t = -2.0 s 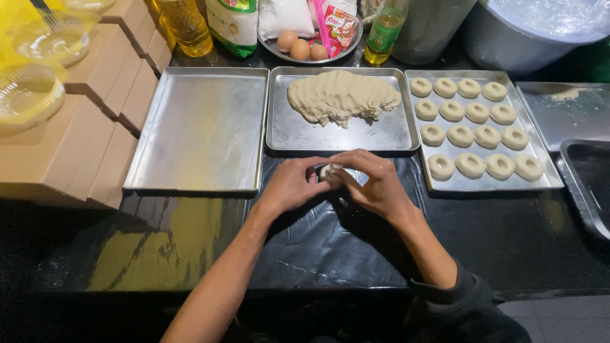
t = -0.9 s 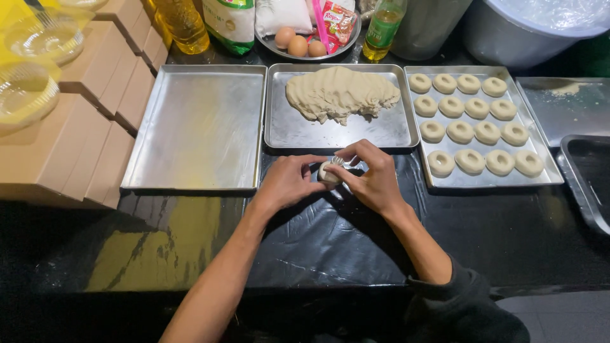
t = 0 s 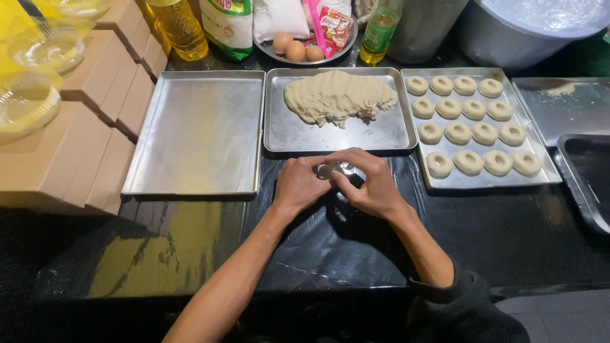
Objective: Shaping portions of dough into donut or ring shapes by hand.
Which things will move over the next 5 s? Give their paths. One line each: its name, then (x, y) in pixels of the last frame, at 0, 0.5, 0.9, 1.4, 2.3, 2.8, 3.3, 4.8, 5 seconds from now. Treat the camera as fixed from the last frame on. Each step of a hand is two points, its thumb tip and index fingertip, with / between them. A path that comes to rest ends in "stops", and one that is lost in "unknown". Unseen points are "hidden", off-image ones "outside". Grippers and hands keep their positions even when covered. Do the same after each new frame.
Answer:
small metal hole cutter: (327, 171) (324, 169) (331, 167) (332, 167) (333, 169) (335, 168) (333, 169) (336, 166) (343, 157)
left hand: (338, 176)/(333, 160) (337, 176)/(336, 162) (320, 184)/(321, 162) (321, 192)/(321, 162) (330, 189)/(321, 164) (329, 189)/(323, 163) stops
right hand: (336, 175)/(329, 159) (333, 176)/(330, 165) (332, 173)/(328, 157) (334, 172)/(329, 156) (334, 174)/(326, 158) (329, 175)/(341, 162) (333, 174)/(334, 156) (331, 168)/(335, 154) (336, 158)/(346, 152)

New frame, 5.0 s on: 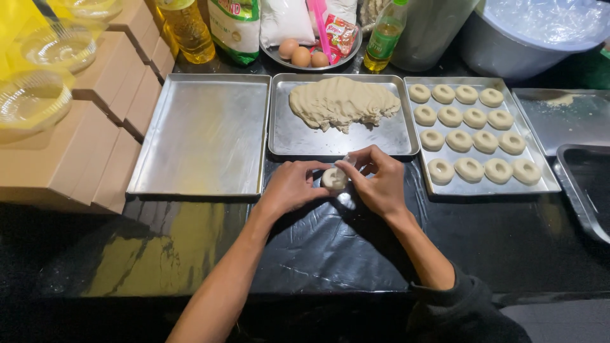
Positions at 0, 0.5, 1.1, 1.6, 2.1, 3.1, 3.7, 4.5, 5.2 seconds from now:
small dough ring: (334, 179) (337, 180) (337, 180) (336, 179) (335, 181) (342, 161) (325, 169) (316, 166) (323, 172)
small metal hole cutter: (348, 162) (358, 179) (357, 181) (357, 181) (357, 181) (357, 181) (357, 181) (357, 181) hidden
left hand: (328, 195)/(328, 168) (344, 198)/(332, 182) (347, 198)/(334, 184) (343, 197)/(333, 182) (323, 172)/(323, 171) (314, 155)/(323, 176) (308, 147)/(337, 152) (316, 152)/(324, 145) (309, 148)/(335, 156)
right hand: (340, 163)/(350, 158) (358, 154)/(366, 155) (353, 161)/(362, 161) (352, 161)/(360, 160) (333, 193)/(345, 179) (345, 166)/(350, 163) (323, 185)/(328, 175) (340, 169)/(340, 160) (324, 191)/(329, 175)

